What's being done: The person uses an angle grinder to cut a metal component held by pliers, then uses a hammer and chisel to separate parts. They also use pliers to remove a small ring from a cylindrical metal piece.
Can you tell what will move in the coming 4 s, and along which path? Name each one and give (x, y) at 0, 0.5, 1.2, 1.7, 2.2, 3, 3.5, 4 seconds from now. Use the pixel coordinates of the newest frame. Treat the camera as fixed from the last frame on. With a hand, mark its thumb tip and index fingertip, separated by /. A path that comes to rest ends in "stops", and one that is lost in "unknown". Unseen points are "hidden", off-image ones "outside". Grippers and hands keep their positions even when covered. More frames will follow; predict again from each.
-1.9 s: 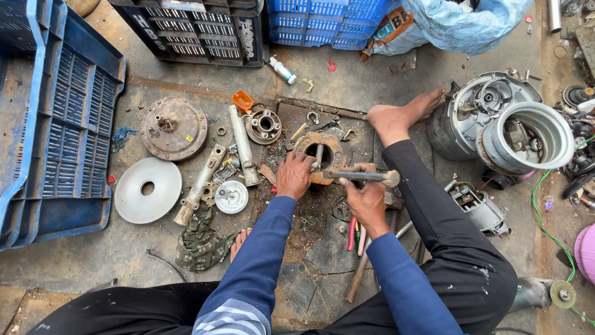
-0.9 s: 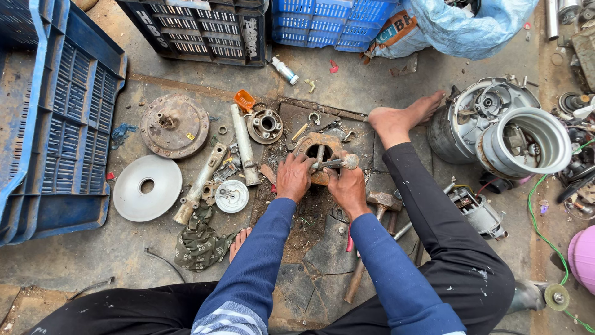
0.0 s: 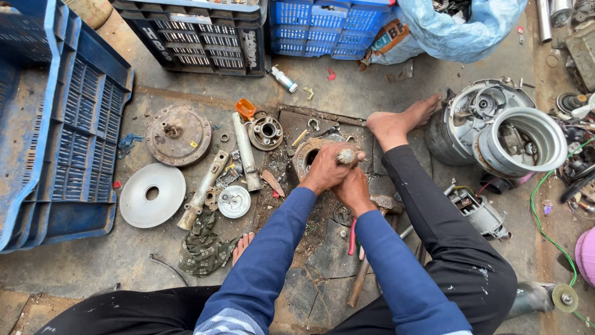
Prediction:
steel chisel: (344, 157) (351, 156) (354, 158) (355, 155) (350, 157) (343, 153) (322, 138) (345, 158)
rusty sledge hammer with metal handle: (371, 247) (376, 239) (379, 225) (381, 213) (449, 210) (456, 206) (426, 214) (444, 214)
left hand: (364, 158)/(359, 158) (368, 155)/(360, 157) (372, 155)/(362, 161) (371, 153)/(365, 155) (362, 160)/(360, 157) (354, 155)/(349, 155) (338, 144)/(331, 141) (354, 163)/(350, 163)
right hand: (331, 176)/(338, 163) (366, 220)/(388, 232) (442, 92)/(442, 99) (371, 229)/(376, 223) (418, 228)/(445, 199) (416, 219)/(449, 181) (399, 213)/(409, 183) (404, 228)/(429, 191)

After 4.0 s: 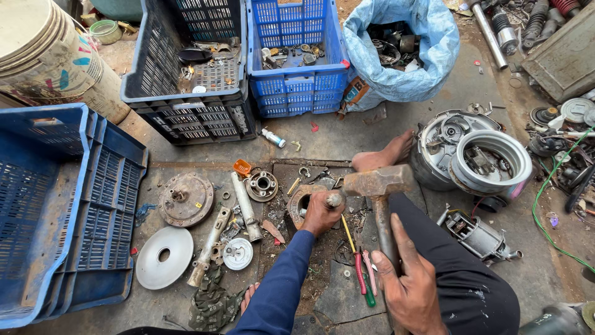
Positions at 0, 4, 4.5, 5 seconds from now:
steel chisel: (333, 200) hidden (313, 245) (325, 248)
rusty sledge hammer with metal handle: (385, 237) hidden (359, 285) (359, 285)

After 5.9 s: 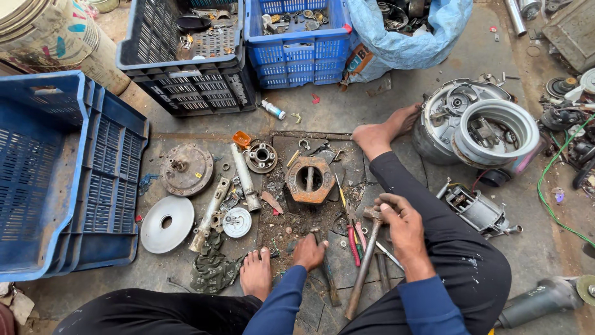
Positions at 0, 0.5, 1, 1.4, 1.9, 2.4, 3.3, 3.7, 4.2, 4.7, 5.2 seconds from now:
steel chisel: (326, 271) (343, 255) stops
left hand: (327, 242)/(313, 242) (321, 215)/(318, 218) (312, 164)/(299, 177) (313, 161)/(310, 178) (310, 158)/(308, 169) (316, 160)/(311, 168) (320, 158)/(310, 167) (318, 159)/(307, 168) (317, 156)/(314, 171) (311, 153)/(313, 169) (312, 150)/(311, 168)
right hand: (384, 206)/(380, 196) (376, 187)/(376, 178) (374, 182)/(375, 173) (372, 185)/(373, 172) (370, 186)/(372, 172) (370, 187)/(371, 173) (369, 188)/(371, 174) (368, 187)/(370, 174) (368, 189)/(369, 175) (367, 195)/(366, 182) (363, 198)/(362, 181)

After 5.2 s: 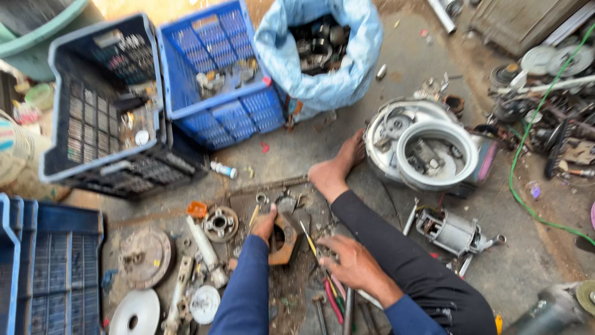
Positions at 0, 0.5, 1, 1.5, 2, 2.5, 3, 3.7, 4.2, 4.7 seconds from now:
short metal shaft: hidden hidden hidden hidden (270, 236) (274, 232) (288, 232) (286, 233) (290, 233) (283, 231)
left hand: (274, 205)/(282, 220) (276, 199)/(274, 218) (278, 205)/(268, 225) (268, 224)/(258, 228) (262, 240)/(259, 238) (276, 240)/(272, 237) (288, 229)/(290, 233) (290, 218)/(299, 225) (286, 218)/(291, 224) (290, 218)/(286, 233)
right hand: (322, 261)/(318, 240) (318, 265)/(316, 244) (316, 267)/(312, 246) (317, 267)/(312, 247) (316, 264)/(313, 243) (314, 267)/(312, 249) (310, 271)/(309, 252) (284, 230)/(277, 224) (302, 253)/(300, 242) (312, 272)/(308, 255)

